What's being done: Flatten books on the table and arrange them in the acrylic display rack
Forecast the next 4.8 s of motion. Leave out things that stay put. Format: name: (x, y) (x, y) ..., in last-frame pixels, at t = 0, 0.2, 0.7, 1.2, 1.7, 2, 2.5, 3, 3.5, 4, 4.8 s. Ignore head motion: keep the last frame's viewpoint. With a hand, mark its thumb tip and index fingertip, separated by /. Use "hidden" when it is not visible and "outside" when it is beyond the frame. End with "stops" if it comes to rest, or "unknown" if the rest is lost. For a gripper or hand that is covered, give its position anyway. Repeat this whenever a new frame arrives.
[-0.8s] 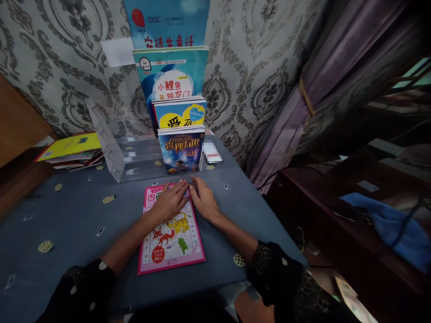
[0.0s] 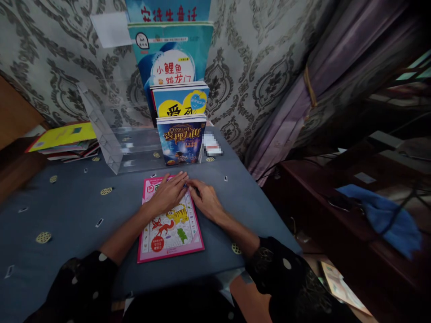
pink picture book with fox and tiger: (170, 216) (170, 216) (170, 216) (170, 216) (170, 216) (170, 216) (168, 217) (169, 202) (168, 195) (166, 199) (166, 199)
left hand: (185, 188)/(190, 178) (185, 189)/(190, 178) (186, 196)/(193, 191) (188, 203)/(197, 197) (188, 213)/(198, 204) (189, 219)/(200, 210) (193, 272)/(202, 218) (196, 239)/(199, 201) (196, 232)/(200, 202) (195, 228)/(196, 220) (190, 245)/(192, 225)
right hand: (190, 187)/(184, 183) (190, 189)/(183, 185) (194, 192)/(185, 190) (196, 199)/(186, 195) (197, 206)/(187, 201) (199, 213)/(189, 208) (201, 220)/(190, 216) (197, 204)/(187, 203) (197, 205)/(187, 203) (198, 217)/(188, 213) (201, 226)/(189, 220)

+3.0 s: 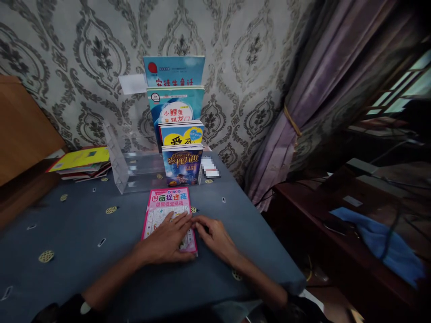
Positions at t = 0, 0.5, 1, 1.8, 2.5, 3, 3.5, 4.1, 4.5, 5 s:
pink picture book with fox and tiger: (170, 221) (168, 214) (167, 219) (167, 219) (167, 219) (167, 219) (167, 219) (167, 224) (166, 225) (152, 215)
left hand: (195, 261)/(198, 221) (194, 254)/(198, 222) (194, 249)/(195, 242) (189, 268)/(190, 247) (144, 276)/(149, 256) (144, 274)/(151, 257) (146, 254)/(153, 249) (145, 205)/(141, 204) (153, 204)/(154, 205) (134, 204)/(136, 200)
right hand: (196, 224)/(187, 223) (196, 225)/(186, 223) (196, 237)/(187, 233) (199, 246)/(188, 240) (163, 257)/(154, 253) (150, 218)/(144, 211) (169, 216)/(164, 204) (178, 223)/(175, 213) (181, 225)/(177, 209) (171, 210)/(170, 199)

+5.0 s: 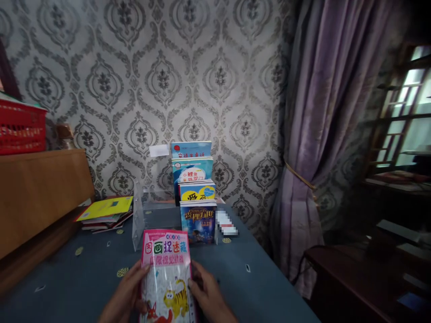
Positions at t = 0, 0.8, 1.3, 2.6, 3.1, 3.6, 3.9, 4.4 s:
pink picture book with fox and tiger: (168, 283) (139, 192) (143, 154) (154, 168) stops
left hand: (151, 266)/(151, 260) (123, 199)/(124, 192) (131, 158)/(129, 156) (145, 166)/(144, 163) (145, 167)/(145, 164) (146, 165)/(144, 166) (143, 165)/(143, 166) (141, 166)/(144, 167)
right hand: (187, 279)/(185, 262) (167, 194)/(162, 193) (166, 150)/(162, 150) (163, 214)/(150, 212) unknown

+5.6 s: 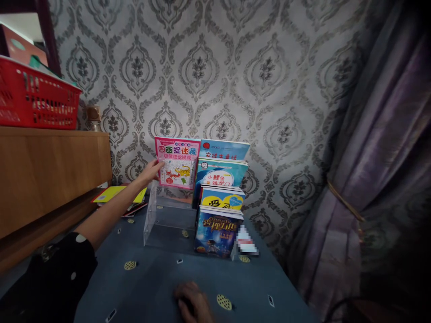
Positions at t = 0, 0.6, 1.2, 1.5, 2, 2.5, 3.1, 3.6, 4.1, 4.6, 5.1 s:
yellow book with red edge: (120, 195) (120, 195) (120, 195) (120, 195) (122, 193) (120, 200) (109, 245) (109, 250) (107, 262) (103, 295) (111, 321)
left hand: (165, 162)/(166, 162) (166, 165)/(164, 164) (141, 166)/(144, 167) (140, 201)/(138, 194) (137, 201)/(141, 199) (119, 220)/(130, 212) (97, 270)/(104, 259) (104, 230)/(102, 224) (103, 240)/(102, 232) (104, 260)/(107, 246) (112, 275)/(115, 258)
right hand: (181, 302)/(174, 295) (181, 301)/(174, 294) (180, 300)/(172, 300) (180, 298)/(171, 300) (181, 301)/(170, 300) (180, 301)/(172, 299) (177, 299)/(170, 300) (177, 301)/(168, 302) (177, 302)/(168, 304) (176, 303)/(167, 304) (179, 297)/(173, 292)

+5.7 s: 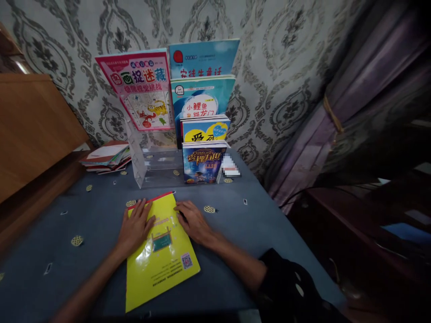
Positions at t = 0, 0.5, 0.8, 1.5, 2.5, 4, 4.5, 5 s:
yellow book with red edge: (159, 246) (189, 237) (193, 236) stops
left hand: (151, 217)/(152, 204) (182, 208)/(185, 197) (181, 207)/(184, 195) (181, 206)/(182, 196) (183, 209)/(184, 199) (202, 204)/(209, 195) (189, 204)/(193, 197) (175, 208)/(176, 198)
right hand: (178, 214)/(171, 213) (186, 214)/(179, 206) (184, 213)/(180, 202) (197, 208)/(196, 195) (200, 207)/(196, 195) (212, 187)/(205, 183) (208, 191)/(202, 186) (209, 189)/(203, 185)

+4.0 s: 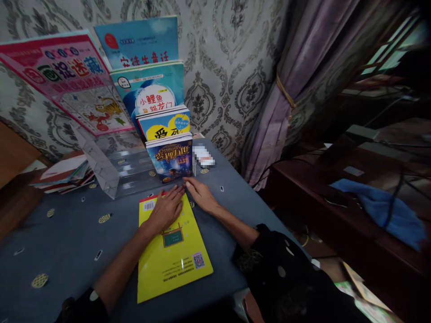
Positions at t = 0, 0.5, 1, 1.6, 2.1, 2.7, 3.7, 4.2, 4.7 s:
left hand: (180, 202)/(186, 191) (167, 205)/(171, 196) (153, 212)/(153, 201) (182, 201)/(186, 190) (182, 202)/(188, 192) (180, 198)/(185, 189) (180, 200)/(188, 194) (185, 215)/(197, 207) (190, 237)/(204, 229)
right hand: (186, 183)/(180, 179) (183, 187)/(178, 184) (184, 185)/(178, 182) (185, 182)/(178, 180) (185, 182)/(179, 180) (184, 184)/(177, 182) (181, 187)/(176, 186) stops

